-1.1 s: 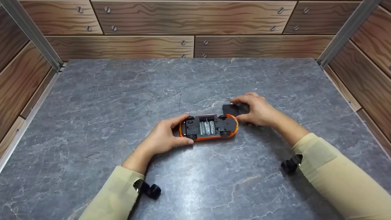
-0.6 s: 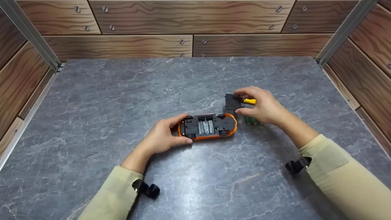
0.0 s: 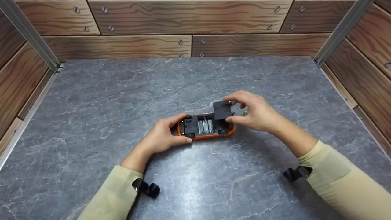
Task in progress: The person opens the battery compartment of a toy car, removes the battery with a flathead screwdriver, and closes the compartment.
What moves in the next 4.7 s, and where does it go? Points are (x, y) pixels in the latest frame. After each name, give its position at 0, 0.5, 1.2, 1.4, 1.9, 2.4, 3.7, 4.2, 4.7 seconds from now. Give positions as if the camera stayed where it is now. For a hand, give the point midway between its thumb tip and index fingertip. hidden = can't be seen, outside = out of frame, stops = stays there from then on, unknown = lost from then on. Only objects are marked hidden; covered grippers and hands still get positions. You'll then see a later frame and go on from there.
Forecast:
black battery cover: (222, 110) (209, 121) (207, 123) stops
right hand: (230, 114) (217, 123) (214, 126) (214, 126) (213, 126) (214, 127) (233, 125) (234, 129) (234, 130)

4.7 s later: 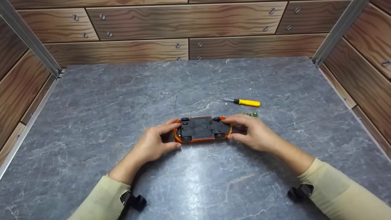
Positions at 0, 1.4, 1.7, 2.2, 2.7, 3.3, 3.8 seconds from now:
orange toy car: (203, 130) (204, 125) (203, 117) (205, 103) (203, 106) (201, 112) (201, 116)
left hand: (187, 137) (186, 130) (184, 119) (184, 103) (182, 104) (183, 112) (186, 115)
right hand: (230, 132) (232, 127) (235, 119) (237, 106) (234, 105) (231, 112) (228, 116)

